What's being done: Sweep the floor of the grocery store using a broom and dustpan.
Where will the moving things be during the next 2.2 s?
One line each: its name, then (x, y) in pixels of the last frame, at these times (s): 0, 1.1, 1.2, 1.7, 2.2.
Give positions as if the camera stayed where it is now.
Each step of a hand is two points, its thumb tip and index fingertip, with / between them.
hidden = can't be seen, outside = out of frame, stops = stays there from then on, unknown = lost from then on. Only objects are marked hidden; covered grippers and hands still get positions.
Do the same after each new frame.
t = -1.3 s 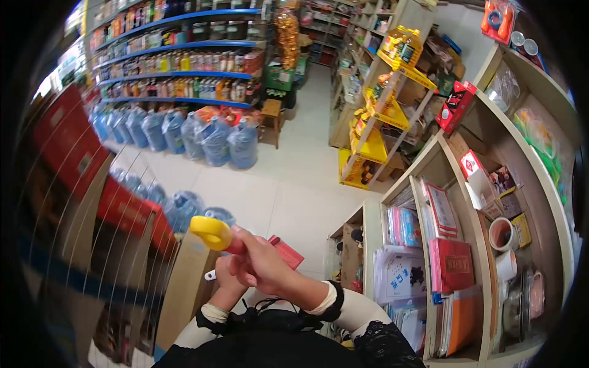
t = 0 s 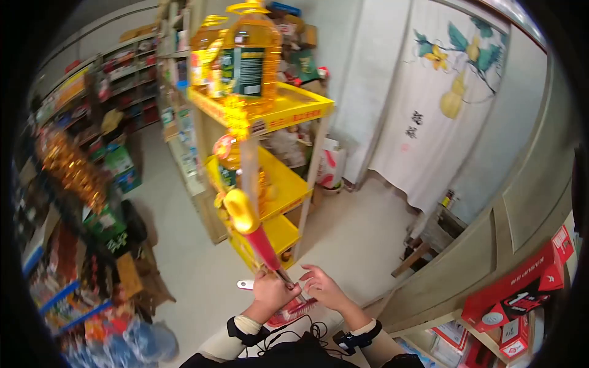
broom with red and yellow grip: (274, 264) (425, 154) (431, 146) (431, 124) (425, 120)
red long-handled dustpan: (291, 310) (392, 174) (399, 164) (418, 143) (411, 136)
left hand: (294, 283)/(284, 275) (375, 153)/(373, 147) (372, 154)/(370, 149) (358, 178)/(357, 180) (383, 180)/(381, 181)
right hand: (303, 282)/(299, 263) (400, 165)/(400, 164) (407, 155)/(409, 155) (418, 135)/(418, 135) (415, 126)/(414, 123)

